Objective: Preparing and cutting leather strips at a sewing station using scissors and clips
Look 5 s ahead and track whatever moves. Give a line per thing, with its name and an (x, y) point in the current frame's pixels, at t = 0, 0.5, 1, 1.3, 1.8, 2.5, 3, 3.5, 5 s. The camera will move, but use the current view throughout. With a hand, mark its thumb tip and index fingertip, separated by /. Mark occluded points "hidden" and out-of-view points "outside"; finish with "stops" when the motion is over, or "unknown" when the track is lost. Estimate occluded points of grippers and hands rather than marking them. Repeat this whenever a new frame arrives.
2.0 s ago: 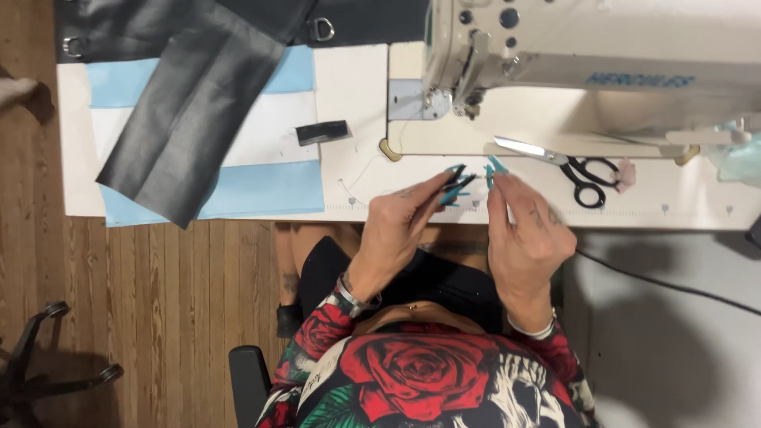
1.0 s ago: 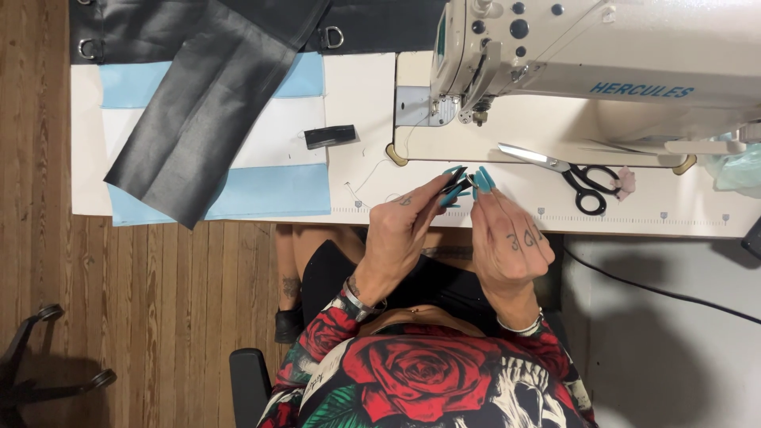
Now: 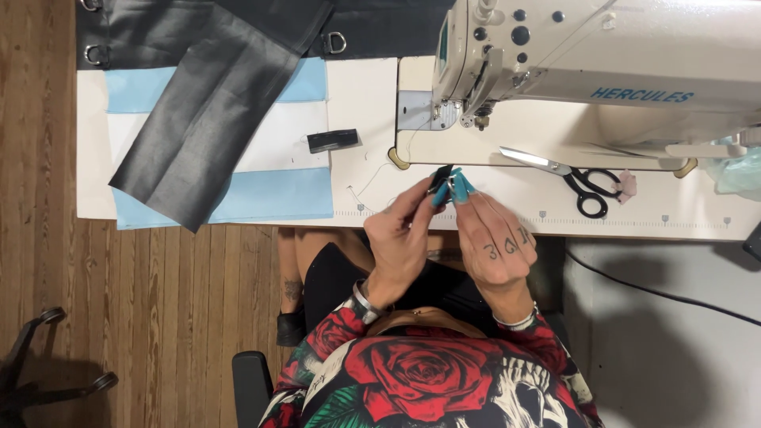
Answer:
small folded black leather tab: (441, 177) (437, 175) (436, 177) (437, 171) (437, 170) (442, 175) (444, 185) (421, 171) (433, 157)
silver metal D-ring: (451, 184) (443, 177) (439, 174) (454, 163) (452, 167) (453, 176) (454, 186) (432, 167) (442, 166)
left hand: (433, 196)/(433, 177) (433, 191)/(433, 171) (429, 186)/(434, 167) (425, 183)/(430, 168) (426, 182)/(430, 171) (430, 190)/(430, 178) (430, 199)/(433, 188) (424, 184)/(426, 171) (428, 171)/(431, 158)
right hand: (460, 197)/(454, 195) (457, 185)/(465, 178) (448, 167)/(456, 154) (463, 157)/(471, 156) (468, 163)/(474, 173) (460, 179)/(471, 179) (453, 192)/(468, 195) (448, 173)/(450, 172) (451, 168)/(461, 160)

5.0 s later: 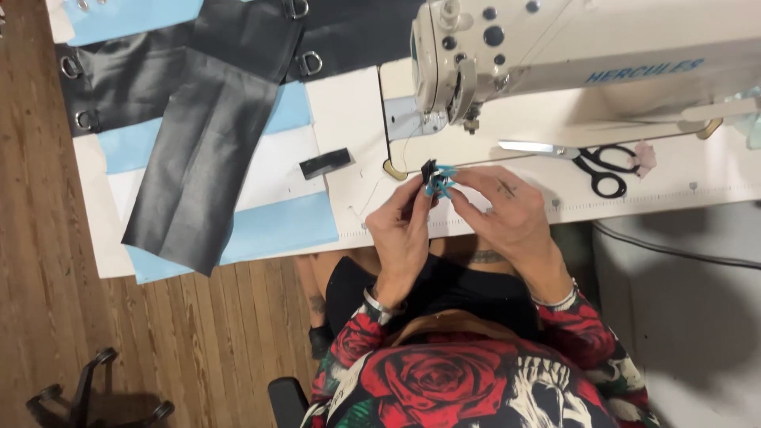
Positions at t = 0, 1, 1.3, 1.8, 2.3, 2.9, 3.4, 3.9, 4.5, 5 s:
small folded black leather tab: (429, 172) (413, 174) (420, 178) (427, 181) (422, 180) (447, 187) (455, 193) (465, 202) (463, 214) (466, 212)
silver metal D-ring: (439, 182) (428, 187) (432, 195) (429, 197) (431, 193) (434, 188) (451, 213) (453, 204) hidden hidden
left hand: (426, 187)/(427, 173) (413, 196)/(418, 191) (415, 204)/(426, 197) (428, 212)/(426, 193) (425, 210)/(424, 199) (428, 213)/(431, 196) (439, 222)/(442, 207) (449, 229)/(433, 199) (449, 224)/(437, 197) (442, 222)/(423, 199)
right hand: (449, 184)/(457, 175) (440, 185)/(464, 198) (449, 193)/(463, 214) (449, 195)/(469, 221) (439, 198)/(460, 227) (455, 212)/(476, 210) (462, 217)/(459, 202) (472, 191)/(482, 191) (470, 198)/(486, 177) (476, 204)/(477, 202)

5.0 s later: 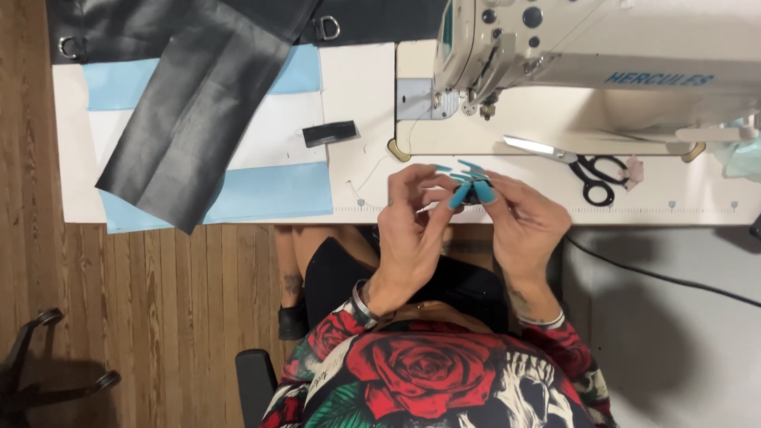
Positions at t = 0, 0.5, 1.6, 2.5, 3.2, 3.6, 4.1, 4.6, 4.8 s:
small folded black leather tab: (472, 193) (474, 200) (463, 196) hidden (313, 252) (253, 283) (202, 323) (172, 349) (161, 360)
silver metal D-ring: hidden (465, 208) hidden (421, 199) (309, 254) (249, 291) (208, 330) (182, 362) (165, 371)
left hand: (449, 198)/(432, 175) (451, 205)/(451, 207) (447, 203)/(451, 213) (413, 222)/(411, 219) (292, 286)/(310, 274) (221, 327)/(253, 308) (181, 354)/(184, 339) (149, 373)/(167, 360) (135, 382)/(153, 372)
right hand: (482, 187)/(484, 184) (488, 186)/(480, 198) (468, 198)/(469, 206) (421, 195)/(405, 213) (310, 222)/(309, 251) (255, 246)/(255, 272) (203, 298)/(214, 319) (148, 350)/(174, 358) (138, 357)/(167, 363)

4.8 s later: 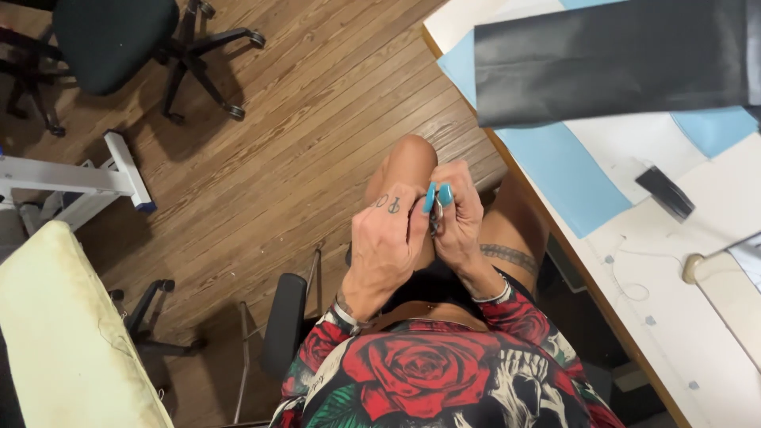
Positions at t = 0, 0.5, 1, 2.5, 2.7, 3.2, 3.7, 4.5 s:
small folded black leather tab: (453, 208) (415, 198) (410, 212) (718, 360) (735, 346) (752, 315) outside (756, 327)
silver metal D-ring: (438, 214) (429, 198) (430, 211) (699, 357) (717, 345) (735, 314) (747, 321) (740, 321)
left hand: (429, 202)/(426, 204) (410, 202)/(404, 203) (423, 216)/(410, 214) (729, 349)/(709, 361) (739, 331)/(719, 345) outside/(742, 318) outside/(747, 331) (754, 303)/(737, 329)
right hand: (445, 189)/(431, 207) (428, 181)/(411, 199) (433, 199)/(414, 214) (751, 362)/(703, 370) outside/(710, 350) outside/(737, 321) outside/(754, 325) outside/(739, 326)

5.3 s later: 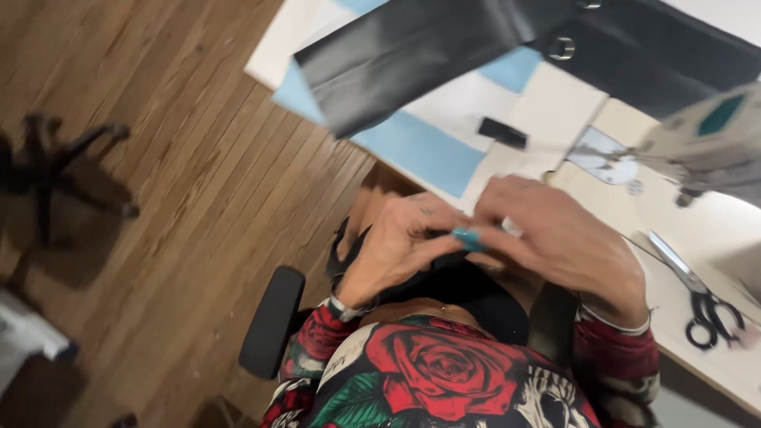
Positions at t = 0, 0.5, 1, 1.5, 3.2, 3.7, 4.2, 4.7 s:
small folded black leather tab: (469, 235) (401, 251) (430, 277) (448, 225) (541, 204) (587, 260) (633, 317) hidden
silver metal D-ring: hidden hidden hidden (475, 224) (572, 206) (634, 328) (661, 328) (558, 262)
long black leather panel: (428, 50) (428, 50) (428, 50) (428, 50) hidden outside outside outside
blue, white and black leather garment with eyelets and rings: (458, 107) (458, 107) (458, 107) (458, 107) (458, 107) (458, 107) (458, 107) outside
left hand: (471, 240)/(473, 227) (429, 257)/(426, 253) (425, 270)/(426, 257) (447, 218)/(446, 204) unknown
right hand: (471, 225)/(483, 223) (413, 249)/(407, 256) (439, 265)/(440, 294) (473, 212)/(468, 232) (556, 197)/(550, 201) (621, 316)/(606, 315) (656, 318)/(637, 314) (542, 258)/(543, 250)

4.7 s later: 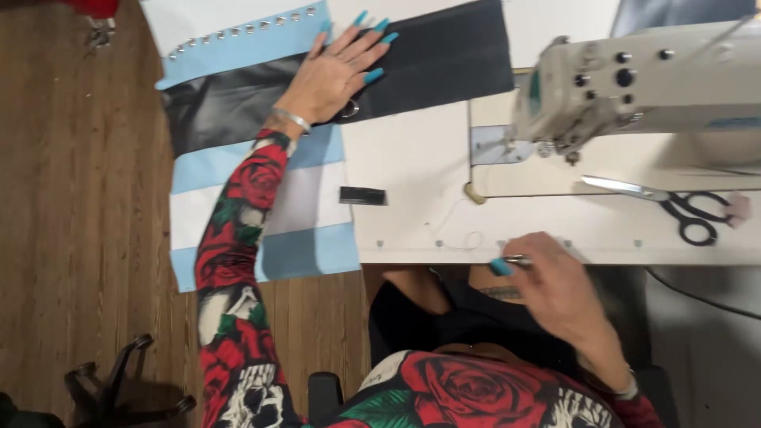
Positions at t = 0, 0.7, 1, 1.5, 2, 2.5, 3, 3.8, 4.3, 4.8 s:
small folded black leather tab: hidden hidden hidden hidden hidden (519, 276) hidden hidden (532, 197) (527, 188)
silver metal D-ring: (518, 260) (432, 117) (402, 182) (348, 296) (382, 299) (545, 274) (516, 245) (551, 217) (560, 194) (538, 181)
blue, white and black leather garment with eyelets and rings: (244, 105) (195, 149) (183, 178) (222, 219) (219, 225) (218, 219) (257, 204) (273, 204) (276, 198) (276, 198)
left hand: (365, 74)/(384, 45) (273, 114)/(281, 82) (253, 166)/(262, 134) (238, 157)/(241, 126) (243, 174)/(249, 141) (320, 213)/(338, 183) (395, 206)/(411, 175) (423, 223)/(441, 184) (489, 206)/(491, 199) (515, 181)/(515, 198)
right hand: (503, 267)/(500, 257) (421, 123)/(423, 120) (436, 17)/(431, 14) (347, 293)/(336, 281) (381, 311)/(373, 292) (526, 274)/(526, 267) (504, 248)/(511, 247) (539, 218)/(544, 218) (546, 184)/(538, 185) (546, 175)/(539, 198)

